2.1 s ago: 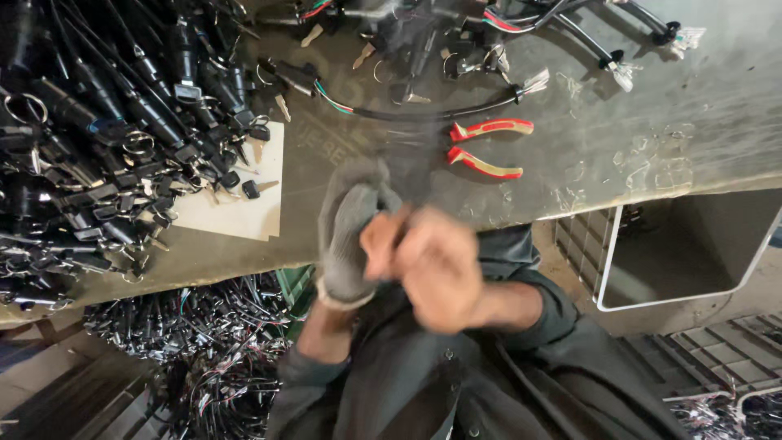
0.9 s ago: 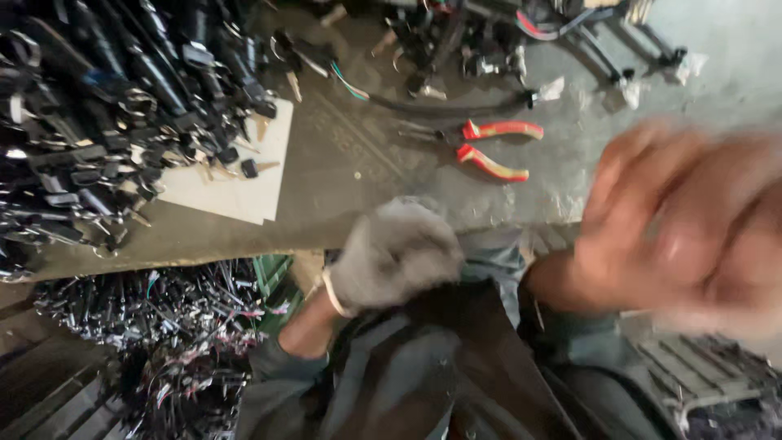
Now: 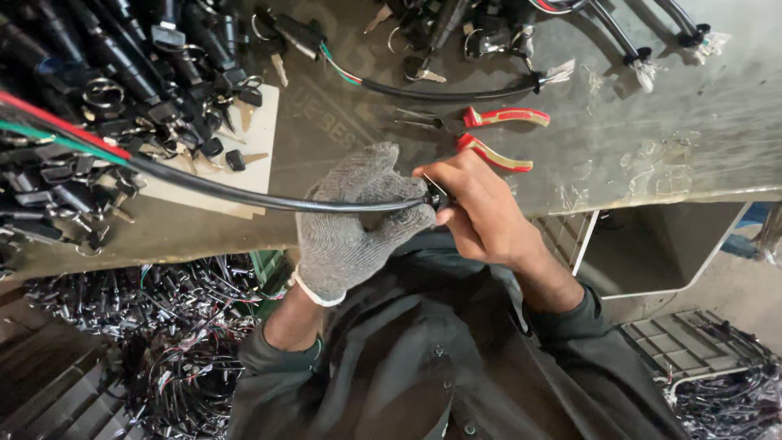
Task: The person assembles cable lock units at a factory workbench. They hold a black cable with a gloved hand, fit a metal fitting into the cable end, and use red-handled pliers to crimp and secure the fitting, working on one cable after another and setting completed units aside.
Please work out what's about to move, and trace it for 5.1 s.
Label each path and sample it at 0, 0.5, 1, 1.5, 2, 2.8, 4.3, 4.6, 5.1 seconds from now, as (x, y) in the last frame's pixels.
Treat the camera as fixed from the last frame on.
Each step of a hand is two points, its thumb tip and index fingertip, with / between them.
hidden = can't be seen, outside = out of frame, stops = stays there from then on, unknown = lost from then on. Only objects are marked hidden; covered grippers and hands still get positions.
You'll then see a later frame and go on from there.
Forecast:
red-handled pliers: (481, 131) (481, 131) (481, 131) (481, 131) (468, 128) (447, 183) (457, 204) (452, 212) (438, 210)
black cable lock unit: (330, 207) (334, 187) (376, 149) (378, 120) (345, 97) (464, 171) (464, 154) (465, 154) (496, 191)
left hand: (429, 216)/(409, 187) (420, 211)/(403, 171) (434, 215)/(449, 169) (435, 215)/(439, 206) (364, 171)/(377, 149) (413, 247)/(404, 163) (408, 213)/(398, 177) (418, 229)/(398, 168) (420, 248)/(426, 170)
right hand: (435, 207)/(426, 170) (426, 204)/(423, 172) (438, 201)/(415, 177) (445, 204)/(415, 176) (442, 156)/(489, 109) (404, 178)/(451, 164) (452, 209)/(465, 189) (429, 206)/(450, 185) (407, 211)/(432, 182)

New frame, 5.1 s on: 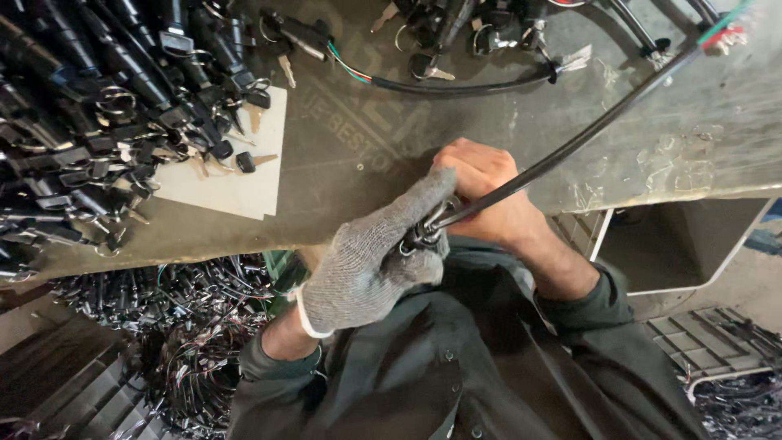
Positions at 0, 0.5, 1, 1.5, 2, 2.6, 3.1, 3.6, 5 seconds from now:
red-handled pliers: (447, 210) (476, 148) stops
black cable lock unit: (403, 87) (363, 74) (457, 192) (414, 259) (399, 203) (482, 221) (437, 165) (351, 217) (362, 190)
left hand: (430, 248)/(435, 169) (172, 115)/(42, 19) (428, 243)/(440, 214) (375, 215)/(395, 190) (295, 193)/(335, 171) (563, 329)/(565, 305) (411, 203)/(442, 177) (410, 214)/(415, 187) (450, 227)/(447, 174)
right hand: (417, 210)/(441, 180) (371, 111)/(373, 63) (540, 164)/(516, 142) (409, 267)/(402, 245) (416, 211)/(427, 201) (651, 424)/(531, 315) (526, 166)/(517, 94) (440, 201)/(456, 166) (448, 213)/(429, 194)

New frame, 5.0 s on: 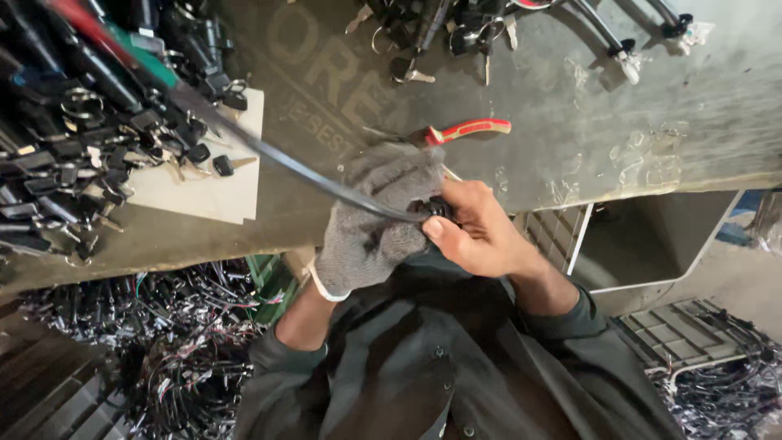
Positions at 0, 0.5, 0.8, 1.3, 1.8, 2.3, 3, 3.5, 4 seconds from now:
red-handled pliers: (445, 141) (445, 141) (445, 141) (493, 136) (438, 191) (435, 200) (431, 208) (427, 200) (454, 149)
black cable lock unit: (342, 193) (337, 137) (397, 99) (441, 133) (470, 172) (456, 160) (457, 156) (448, 178) hidden
left hand: (431, 228)/(425, 175) (426, 243)/(430, 220) (405, 194)/(417, 162) (378, 208)/(398, 178) (384, 235)/(381, 158) (421, 239)/(380, 178) (411, 239)/(385, 173) (410, 239)/(388, 169) (234, 125)/(131, 59)
right hand: (429, 214)/(411, 196) (432, 243)/(400, 219) (424, 212)/(434, 149) (454, 177)/(462, 141) (399, 186)/(445, 172) (413, 196)/(434, 177) (407, 207)/(430, 187) (414, 209)/(427, 181) (538, 27)/outside

